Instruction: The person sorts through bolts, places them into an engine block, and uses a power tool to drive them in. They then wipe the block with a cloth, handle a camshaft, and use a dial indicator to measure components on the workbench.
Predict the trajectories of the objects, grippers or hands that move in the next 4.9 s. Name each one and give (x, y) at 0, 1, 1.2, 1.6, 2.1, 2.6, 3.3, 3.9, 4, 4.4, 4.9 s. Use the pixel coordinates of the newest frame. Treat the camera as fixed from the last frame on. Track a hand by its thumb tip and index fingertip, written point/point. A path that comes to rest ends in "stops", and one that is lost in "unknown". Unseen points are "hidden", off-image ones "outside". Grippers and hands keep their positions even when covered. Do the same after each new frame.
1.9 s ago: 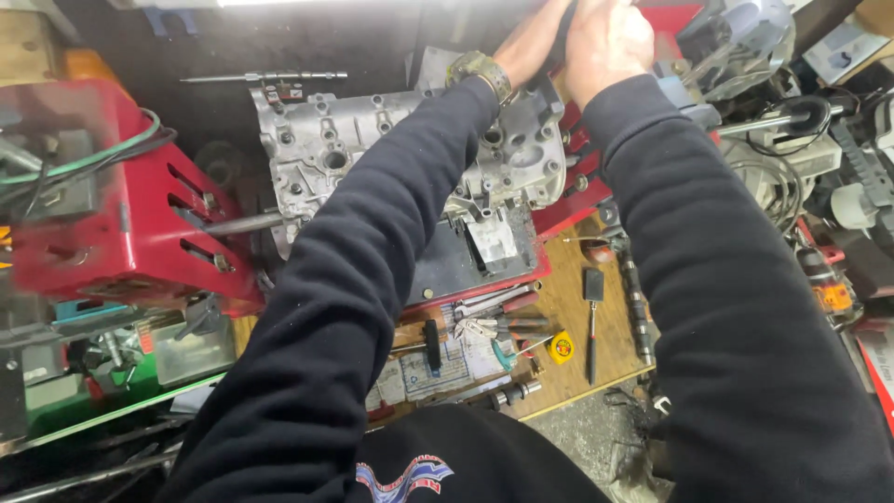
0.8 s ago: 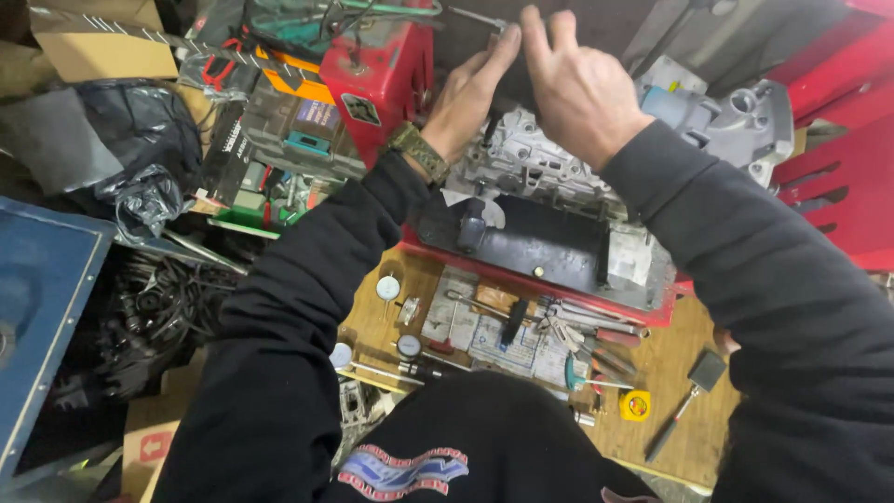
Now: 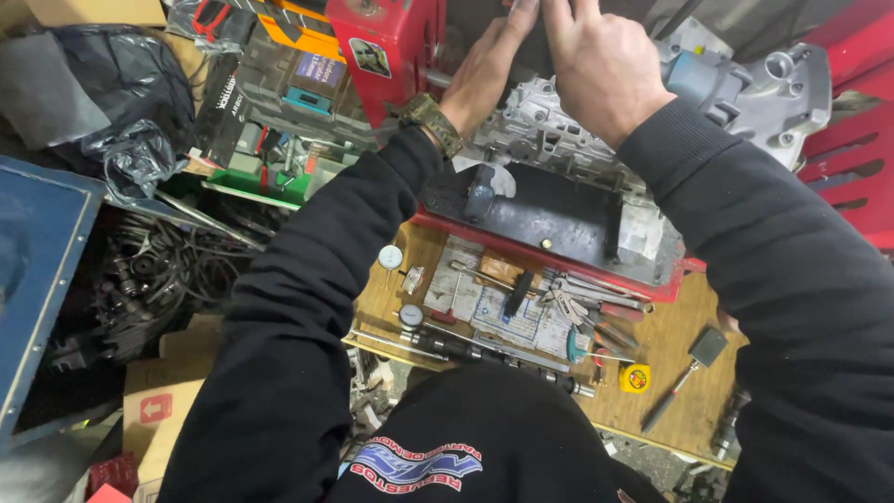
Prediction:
teal and black cordless impact wrench: (615, 63) (621, 6) (626, 3) (626, 15) outside outside outside outside outside outside outside
left hand: (516, 7)/(535, 18) outside outside outside outside outside outside outside outside outside outside
right hand: (570, 59)/outside (561, 4)/outside (569, 3)/outside (574, 8)/outside outside outside outside outside outside outside outside

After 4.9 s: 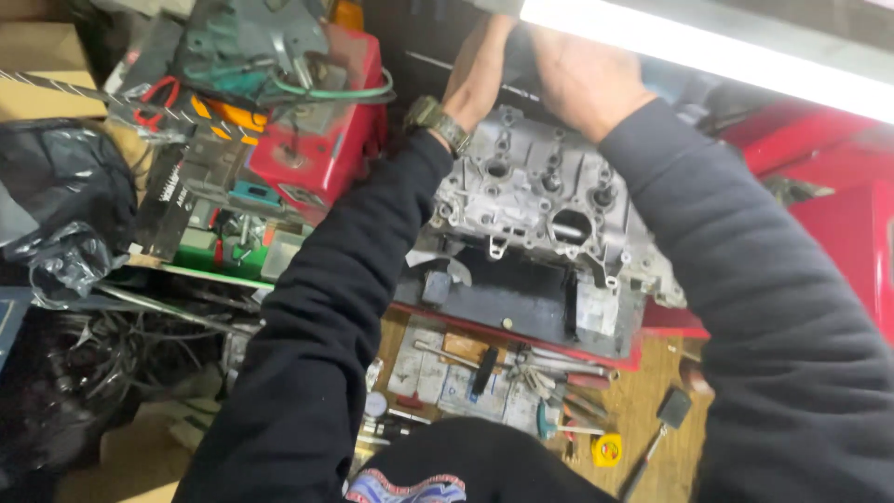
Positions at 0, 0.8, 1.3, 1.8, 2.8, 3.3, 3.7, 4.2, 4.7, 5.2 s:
teal and black cordless impact wrench: (587, 70) (677, 132) (688, 118) (678, 105) (671, 105) (708, 137) (679, 203) (679, 193) (680, 232) (732, 249)
left hand: (502, 11)/(521, 16) (611, 67)/(617, 61) (614, 57)/(626, 53) (608, 41)/(621, 42) (606, 36)/(619, 45) (629, 67)/(647, 70) (602, 135)/(616, 134) (596, 136)/(608, 137) (592, 174)/(605, 164) (634, 172)/(651, 158)
right hand: (556, 57)/(547, 22) (649, 118)/(650, 46) (653, 115)/(655, 41) (645, 96)/(647, 43) (647, 90)/(644, 41) (657, 138)/(675, 72) (638, 190)/(640, 122) (639, 181)/(633, 121) (636, 212)/(632, 154) (684, 226)/(691, 161)

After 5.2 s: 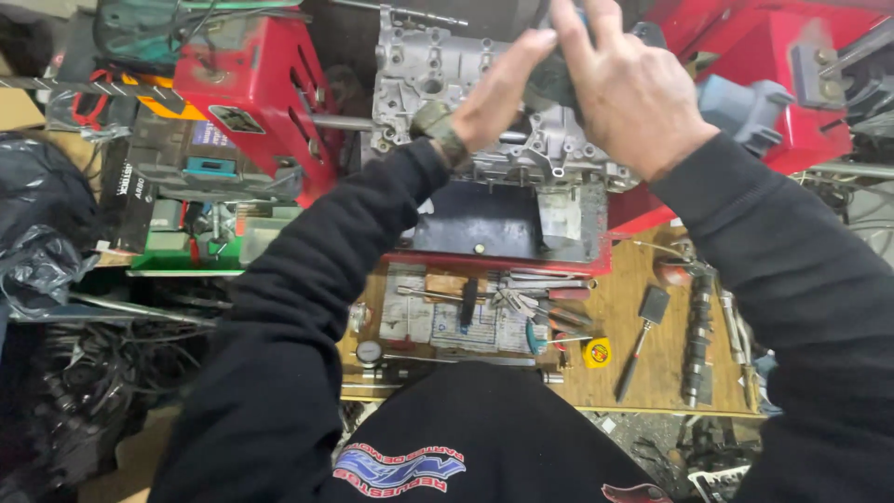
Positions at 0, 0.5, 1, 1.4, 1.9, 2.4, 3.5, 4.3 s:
teal and black cordless impact wrench: (643, 95) (655, 135) (662, 109) (655, 94) (718, 109) (724, 118) (660, 102) (500, 97)
left hand: (537, 50)/(556, 39) (561, 86)/(568, 68) (572, 62)/(592, 62) (575, 36)/(593, 51) (638, 41)/(649, 46) (652, 46)/(671, 60) (574, 43)/(602, 35) (404, 59)/(425, 47)
right hand: (588, 80)/(568, 4) (611, 110)/(601, 40) (617, 99)/(603, 20) (610, 85)/(606, 4) (676, 82)/(689, 9) (688, 106)/(694, 35) (617, 88)/(616, 24) (461, 81)/(423, 12)

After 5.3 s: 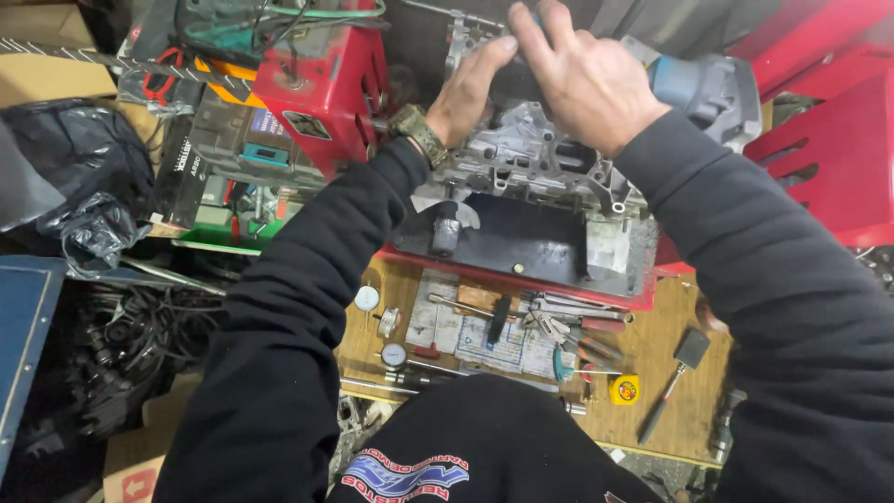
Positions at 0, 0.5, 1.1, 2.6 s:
teal and black cordless impact wrench: (594, 77) (609, 72) (655, 310) (809, 483)
left hand: (500, 44)/(517, 39) (509, 37)/(524, 28) (605, 242)/(607, 249) (791, 484)/(850, 467)
right hand: (552, 66)/(528, 8) (564, 63)/outside (627, 289)/(637, 219) (774, 480)/(831, 474)

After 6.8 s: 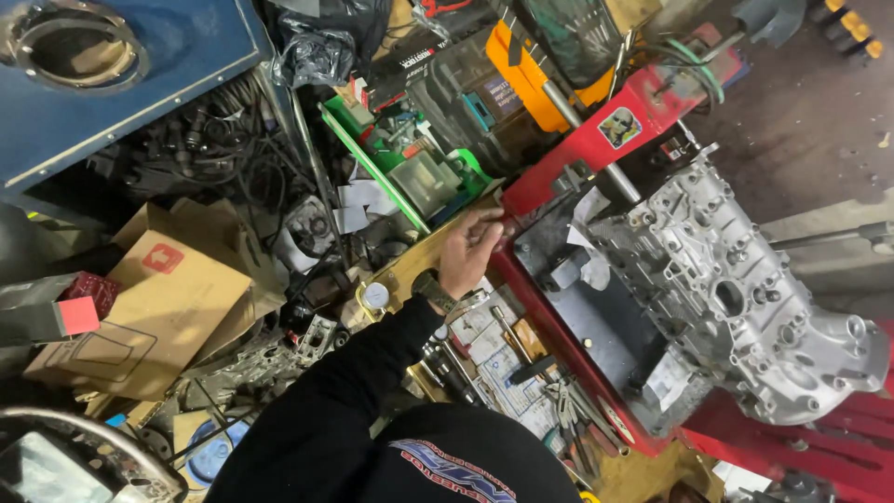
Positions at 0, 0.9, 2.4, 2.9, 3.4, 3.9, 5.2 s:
small scrap of white paper towel: (594, 268) (594, 268) (594, 268) (586, 281) (573, 313) (566, 397) (588, 412)
left hand: (497, 228)/(501, 213) outside (629, 425)/(643, 438) (596, 291)/(620, 287) (583, 329)/(576, 318) (578, 395)/(581, 408) (590, 381)/(626, 420)

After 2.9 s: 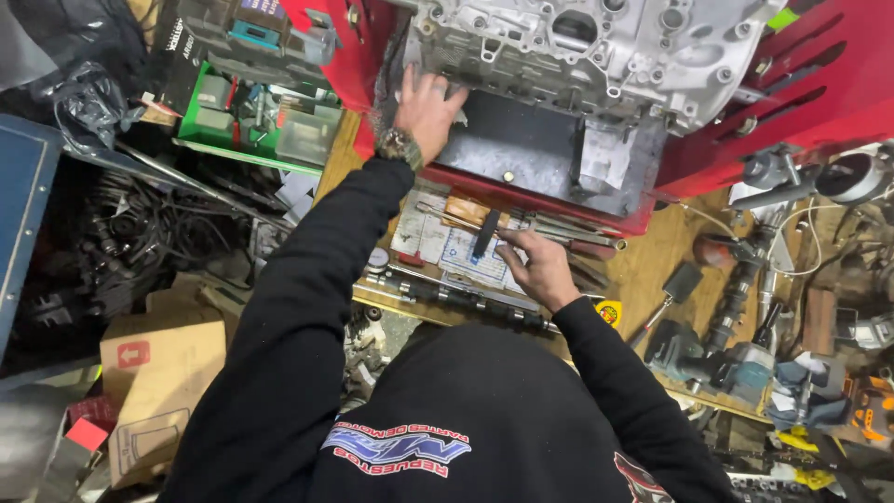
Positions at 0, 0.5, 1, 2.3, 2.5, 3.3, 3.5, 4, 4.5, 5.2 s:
small scrap of white paper towel: (455, 112) (469, 150) (512, 227) (525, 225) (528, 225) hidden hidden hidden hidden hidden
left hand: (445, 114)/(461, 91) (461, 158)/(452, 153) (501, 217)/(515, 226) (460, 200)/(524, 209) (512, 236)/(521, 204) (531, 70)/(537, 46) (543, 49)/(555, 31) (529, 142)/(520, 141) (475, 230)/(464, 178) (446, 210)/(435, 188)
right hand: (499, 252)/(501, 234) (484, 261)/(487, 245) (521, 212)/(522, 212) (513, 258)/(523, 213) (528, 242)/(532, 226) (496, 246)/(498, 235) (503, 223)/(505, 212) (502, 220)/(504, 210) (517, 228)/(525, 209) (544, 233)/(563, 215)

